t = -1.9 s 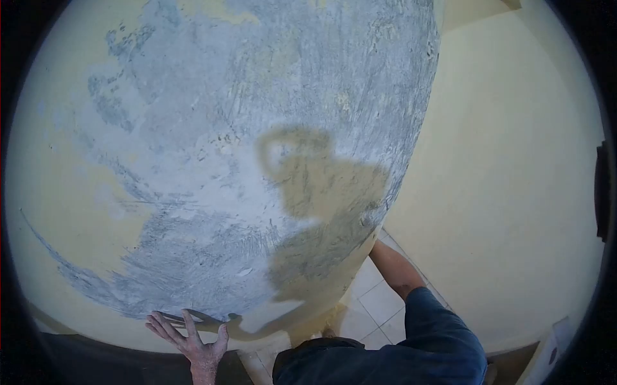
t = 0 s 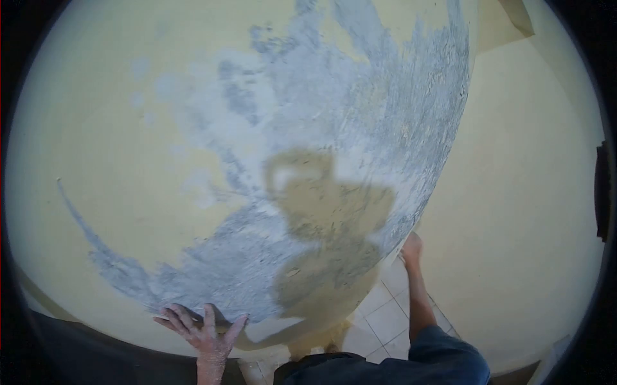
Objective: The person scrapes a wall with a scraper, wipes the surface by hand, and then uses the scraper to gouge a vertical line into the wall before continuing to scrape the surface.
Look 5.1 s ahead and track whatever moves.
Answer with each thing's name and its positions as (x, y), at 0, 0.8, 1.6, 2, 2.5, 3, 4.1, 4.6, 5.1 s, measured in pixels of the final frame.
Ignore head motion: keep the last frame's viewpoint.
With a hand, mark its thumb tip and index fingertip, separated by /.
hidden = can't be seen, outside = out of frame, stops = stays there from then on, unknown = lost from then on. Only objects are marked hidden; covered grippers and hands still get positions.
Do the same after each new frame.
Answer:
metal scraper with wooden handle: hidden (125, 329) (84, 259) (88, 284) (93, 278) (147, 330) (108, 259) (91, 232) (101, 229)
left hand: (240, 315)/(205, 301) (109, 300)/(127, 322) (75, 226)/(103, 272) (74, 237)/(104, 285) (74, 229)/(105, 268) (114, 316)/(151, 334) unknown

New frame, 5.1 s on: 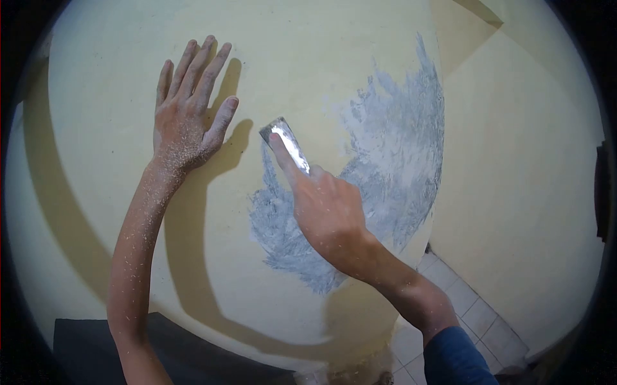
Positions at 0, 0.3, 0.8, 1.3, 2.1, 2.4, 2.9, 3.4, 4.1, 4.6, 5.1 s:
metal scraper with wooden handle: (296, 159) (294, 155) (336, 222) (389, 276) (328, 210) (293, 194) (297, 194) (291, 191) (295, 198) (291, 187) (291, 187)
left hand: (229, 94)/(227, 45) (231, 97)/(230, 49) (236, 118)/(229, 69) (378, 276)/(371, 271) (310, 192)/(320, 212) (274, 156)/(284, 173) (273, 153)/(289, 183) (270, 149)/(286, 181) (267, 152)/(274, 189) (264, 142)/(279, 178) (264, 146)/(277, 179)
right hand: (310, 199)/(290, 146) (310, 196)/(291, 143) (355, 245)/(338, 208) (394, 289)/(394, 254) (338, 234)/(337, 229) (314, 222)/(299, 232) (312, 219)/(304, 235) (302, 223)/(294, 239) (306, 213)/(296, 234) (309, 200)/(296, 223) (308, 201)/(295, 223)

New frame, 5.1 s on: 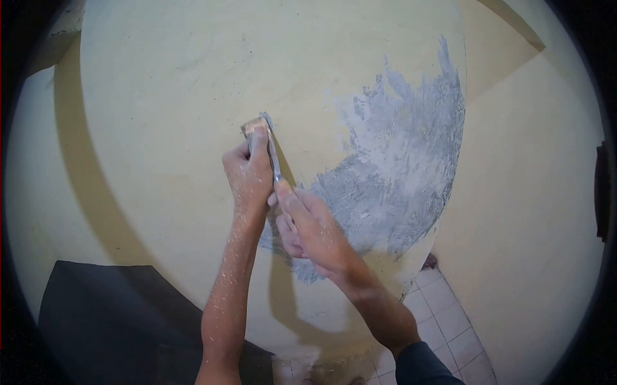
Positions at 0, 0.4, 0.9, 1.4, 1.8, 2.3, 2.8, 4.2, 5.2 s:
metal scraper with wooden handle: (276, 172) (277, 175) (273, 167) (277, 175) (279, 177) (275, 164) (278, 172) (422, 284) (312, 151)
left hand: (261, 131)/(270, 163) (260, 130)/(269, 165) (258, 125)/(266, 158) (260, 126)/(268, 160) (263, 128)/(271, 161) (260, 119)/(269, 153) (261, 123)/(265, 154) (276, 191)/(280, 154) (282, 132)/(300, 148)
right hand: (284, 187)/(270, 206) (287, 189)/(273, 210) (280, 183)/(268, 202) (287, 185)/(273, 208) (286, 188)/(272, 210) (287, 177)/(271, 200) (287, 180)/(270, 204) (425, 298)/(412, 306) (336, 194)/(323, 150)

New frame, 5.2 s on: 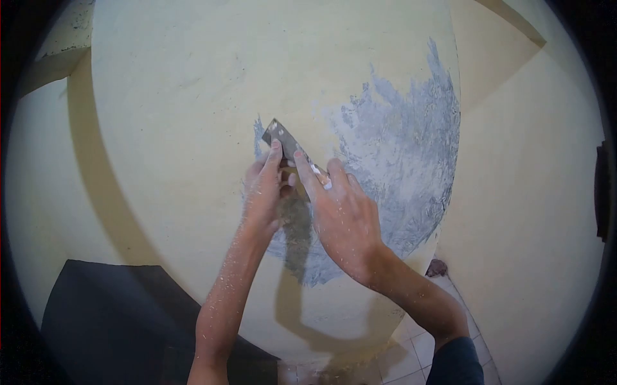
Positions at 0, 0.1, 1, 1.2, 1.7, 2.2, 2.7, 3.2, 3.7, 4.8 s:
metal scraper with wooden handle: (300, 159) (296, 153) (295, 151) (296, 148) (292, 149) (292, 150) (289, 151) (281, 153) (278, 157) (270, 161)
left hand: (273, 142)/(291, 156) (267, 138)/(280, 153) (273, 161)/(274, 135) (272, 152)/(272, 130) (269, 150)/(271, 129) (273, 152)/(271, 129) (267, 153)/(267, 131) (262, 153)/(262, 132) (259, 152)/(261, 134) (250, 150)/(257, 135)
right hand: (321, 198)/(308, 158) (320, 192)/(305, 151) (317, 181)/(304, 150) (316, 178)/(305, 150) (314, 179)/(302, 149) (316, 182)/(299, 147) (311, 181)/(296, 149) (296, 185)/(288, 157) (288, 194)/(280, 158) (275, 196)/(269, 158)

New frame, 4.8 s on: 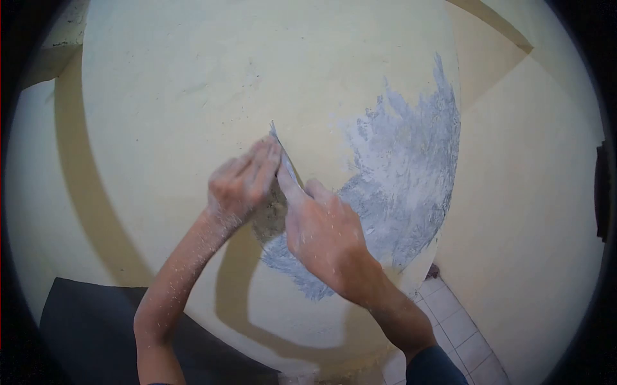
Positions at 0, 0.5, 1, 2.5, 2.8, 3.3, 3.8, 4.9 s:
metal scraper with wooden handle: (289, 176) (286, 166) (285, 174) (281, 167) (282, 169) (281, 177) (278, 165) (275, 150)
left hand: (264, 163)/(274, 148) (266, 156)/(272, 142) (266, 160)/(272, 147) (259, 154)/(267, 138) (264, 153)/(272, 140) (263, 157)/(271, 142) (259, 148)/(267, 133) (259, 138)/(267, 125)
right hand: (298, 214)/(290, 173) (295, 213)/(288, 170) (292, 218)/(286, 179) (282, 210)/(277, 173) (280, 214)/(279, 174) (281, 215)/(281, 177) (275, 206)/(276, 164) (272, 197)/(273, 156)

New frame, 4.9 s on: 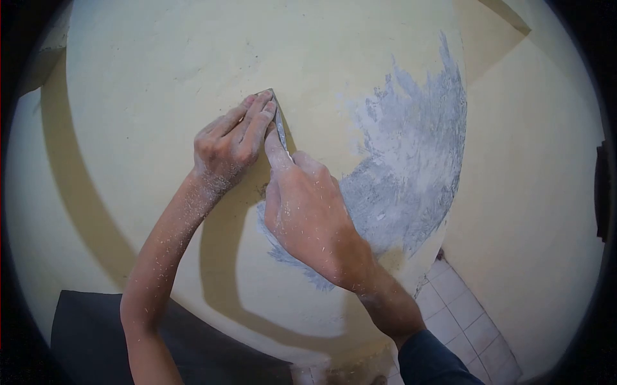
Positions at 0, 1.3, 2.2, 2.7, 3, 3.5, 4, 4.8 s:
metal scraper with wooden handle: (281, 135) (286, 126) (291, 154) (292, 164) (292, 161) (294, 168) (291, 153) (287, 164)
left hand: (261, 124)/(270, 108) (258, 117)/(269, 99) (268, 147)/(276, 138) (270, 154)/(277, 146) (269, 150)/(275, 143) (267, 149)/(275, 142) (267, 142)/(274, 139) (265, 147)/(272, 144)
right hand: (281, 187)/(279, 142) (291, 177)/(286, 132) (305, 199)/(300, 146) (306, 210)/(302, 159) (306, 206)/(302, 158) (305, 206)/(301, 157) (303, 201)/(299, 149) (287, 213)/(293, 159)

